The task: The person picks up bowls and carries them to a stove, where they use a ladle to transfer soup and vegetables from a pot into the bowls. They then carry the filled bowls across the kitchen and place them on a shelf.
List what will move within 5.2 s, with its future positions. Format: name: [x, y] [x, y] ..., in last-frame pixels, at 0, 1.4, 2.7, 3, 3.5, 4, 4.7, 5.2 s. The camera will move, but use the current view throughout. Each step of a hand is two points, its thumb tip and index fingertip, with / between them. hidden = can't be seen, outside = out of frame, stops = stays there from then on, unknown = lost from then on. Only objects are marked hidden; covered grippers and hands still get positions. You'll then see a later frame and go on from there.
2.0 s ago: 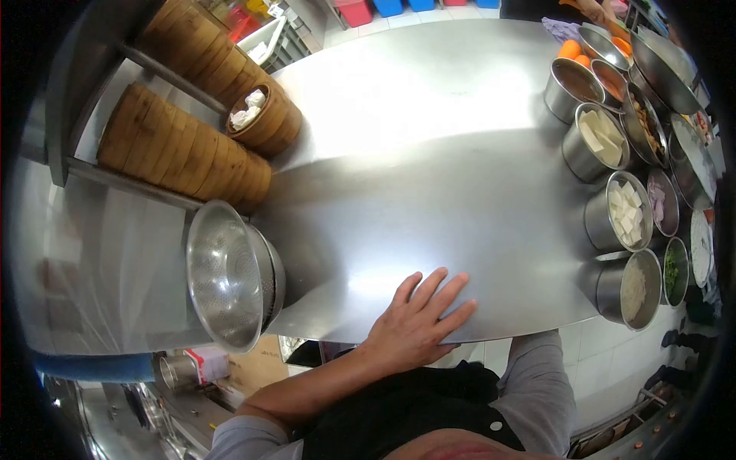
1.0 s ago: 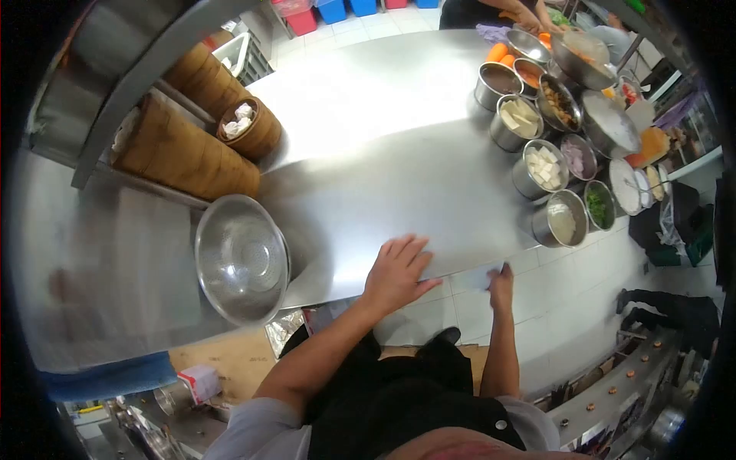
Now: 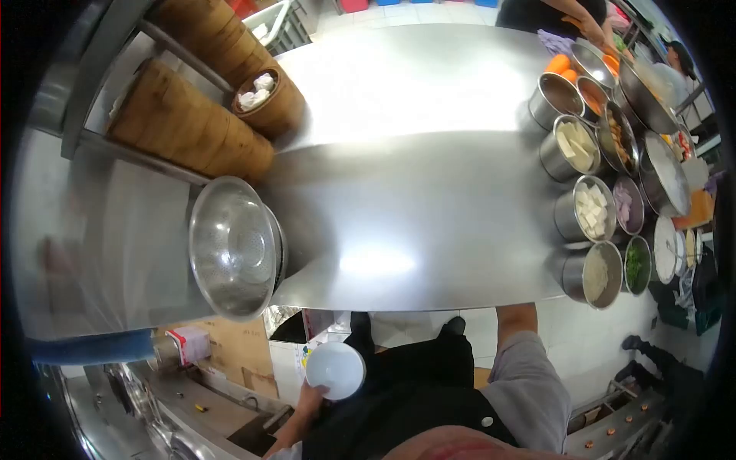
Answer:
white bowl: [336, 370] [306, 424] [208, 459] outside outside outside outside outside
white bowl: hidden [467, 345] [166, 436] [189, 456] [205, 454] stops
long metal spatula: hidden hidden [148, 408] [148, 408] [148, 408] [147, 410] [139, 430] outside
left hand: [327, 392]/[324, 371] [309, 446]/[303, 434] outside outside outside outside outside outside
right hand: [519, 228]/[525, 224] [473, 369]/[475, 359] [166, 430]/[163, 428] [182, 448]/[181, 447] [194, 444]/[196, 445] [139, 401]/[136, 400] [134, 437]/[133, 435] outside

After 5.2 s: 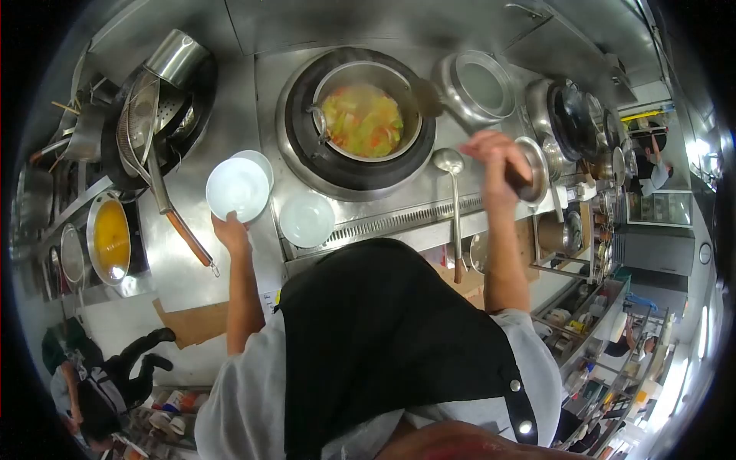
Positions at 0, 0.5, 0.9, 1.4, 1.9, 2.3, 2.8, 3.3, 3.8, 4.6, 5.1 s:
white bowl: [237, 190] [242, 203] [247, 206] [251, 204] [264, 194] [268, 190] [270, 185] [272, 188] [276, 186] stops
long metal spatula: [462, 129] [371, 116] [364, 107] [414, 88] [417, 95] [418, 94] [422, 91] [420, 96] [425, 102] [436, 112] [436, 102]
left hand: [232, 211]/[220, 205] [240, 227]/[228, 218] [244, 227]/[233, 219] [246, 225]/[236, 217] [257, 214]/[247, 204] [261, 210]/[250, 200] [263, 206]/[255, 196] [265, 208]/[254, 197] [268, 207]/[257, 196] [271, 205]/[262, 193] [272, 204]/[263, 192]
right hand: [490, 144]/[484, 156] [333, 149]/[345, 148] [333, 125]/[335, 119] [427, 50]/[425, 62] [456, 59]/[449, 70] [463, 60]/[454, 69] [464, 54]/[455, 65] [445, 52]/[440, 68] [455, 61]/[447, 75] [491, 84]/[478, 93] [492, 70]/[478, 81]

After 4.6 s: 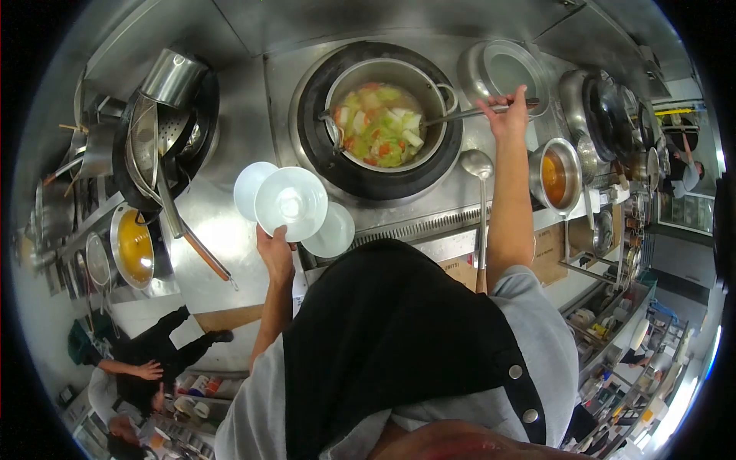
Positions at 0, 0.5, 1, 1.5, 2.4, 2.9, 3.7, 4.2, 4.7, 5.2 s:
long metal spatula: [462, 114] [461, 104] [432, 85] [435, 93] [448, 126] [440, 134] [447, 131] [452, 130] stops
right hand: [523, 87]/[508, 97] [525, 74]/[508, 85] [432, 34]/[433, 58] [426, 41]/[435, 54] [487, 84]/[476, 98] [500, 103]/[484, 113] [518, 111]/[501, 118] [523, 109]/[505, 119] [530, 117]/[513, 125] [529, 122]/[513, 129]

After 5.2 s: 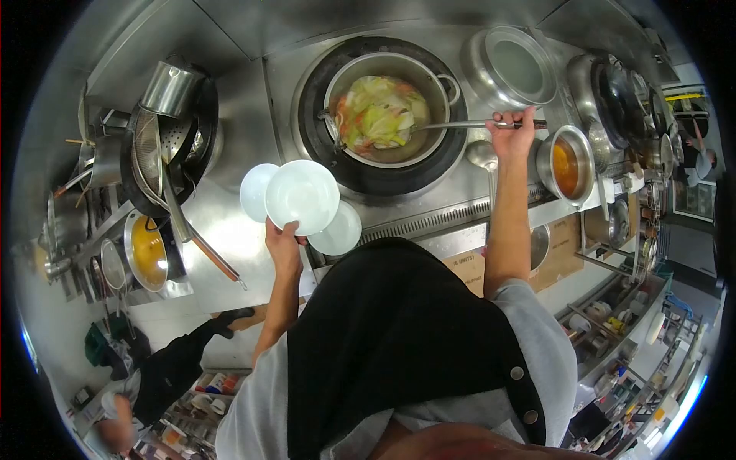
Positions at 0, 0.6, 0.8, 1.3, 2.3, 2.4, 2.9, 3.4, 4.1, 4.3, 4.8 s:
white bowl: [301, 198] [310, 184] [320, 179] [357, 171] [347, 188] [348, 193] [366, 207] [363, 202] [330, 203] [324, 203] [317, 198]
long metal spatula: [460, 124] [474, 124] [489, 120] [464, 139] [548, 167] [549, 158] [532, 180] [519, 182] stops
metal ladle with wooden handle: [491, 204] [491, 204] [491, 204] [491, 204] [491, 204] [491, 204] [491, 204] [491, 204] [442, 190] [427, 176] [408, 179]
portion of fish and cabbage: [385, 121] [393, 117] [391, 114] [353, 176] [349, 188] [351, 192] [368, 205] [366, 201] [331, 203] [324, 203] [317, 198]
left hand: [295, 222]/[282, 205] [302, 214]/[285, 193] [308, 207]/[294, 186] [339, 186]/[333, 170] [333, 208]/[329, 193] [334, 213]/[329, 197] [355, 230]/[346, 211] [353, 226]/[344, 206] [319, 228]/[311, 209] [313, 227]/[305, 207] [306, 223]/[298, 202]
right hand: [534, 109]/[516, 118] [573, 122]/[552, 129] [597, 122]/[574, 128] [574, 97]/[542, 119] [595, 185]/[578, 192] [579, 161]/[566, 173] [569, 216]/[557, 210] [495, 235]/[497, 239] [443, 219]/[443, 225] [424, 193]/[427, 200] [414, 190]/[409, 194]

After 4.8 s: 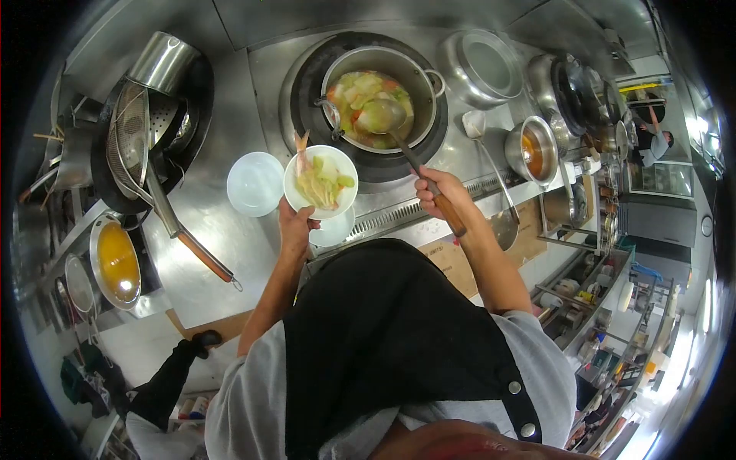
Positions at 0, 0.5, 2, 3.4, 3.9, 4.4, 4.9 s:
white bowl: [321, 182] [336, 168] [329, 176] [338, 191] [338, 185] [367, 163] [387, 161]
metal ladle with wooden handle: [413, 160] [454, 186] [424, 150] [423, 167] [428, 161] [462, 209] [460, 216]
portion of fish and cabbage: [321, 182] [336, 169] [330, 174] [340, 189] [339, 184] [367, 159] [391, 161]
green cabbage leaf: hidden [387, 103] [327, 148] [338, 164] [336, 157] [370, 134] [390, 138]
left hand: [312, 208]/[298, 188] [323, 187]/[314, 174] [308, 185]/[304, 179] [319, 200]/[316, 196] [320, 195]/[313, 188] [349, 168]/[342, 165] [370, 165]/[361, 160]
right hand: [422, 168]/[417, 172] [480, 222]/[457, 214] [426, 163]/[428, 171] [427, 181]/[427, 187] [435, 171]/[433, 178] [489, 246]/[468, 237] [475, 272]/[474, 242]

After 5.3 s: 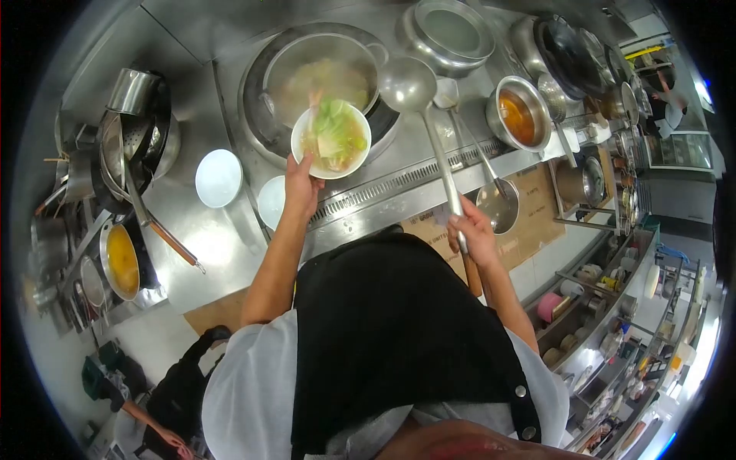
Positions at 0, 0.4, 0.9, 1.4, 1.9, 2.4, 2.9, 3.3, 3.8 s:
white bowl: [331, 139] [368, 162] [396, 171] [346, 168] [400, 181] [536, 263] [570, 309] [582, 309] [583, 313]
portion of fish and cabbage: [333, 138] [371, 158] [399, 166] [347, 166] [402, 178] [537, 265] [570, 310] [582, 309] [583, 313]
green cabbage leaf: [333, 113] [373, 132] [409, 143] [371, 94] hidden hidden hidden hidden hidden
left hand: [307, 148]/[310, 144] [341, 170]/[342, 166] [370, 168]/[369, 163] [323, 173]/[320, 166] [379, 177]/[372, 167] [529, 255]/[525, 249] [571, 303]/[568, 300] [583, 304]/[580, 301] [583, 309]/[582, 306]
right hand: [452, 218]/[449, 191] [456, 202]/[463, 182] [440, 159]/[440, 139] [381, 76]/[380, 73] [430, 153]/[427, 145] [567, 295]/[571, 289] [531, 359]/[533, 354] [580, 355]/[580, 355] [584, 341]/[590, 345]

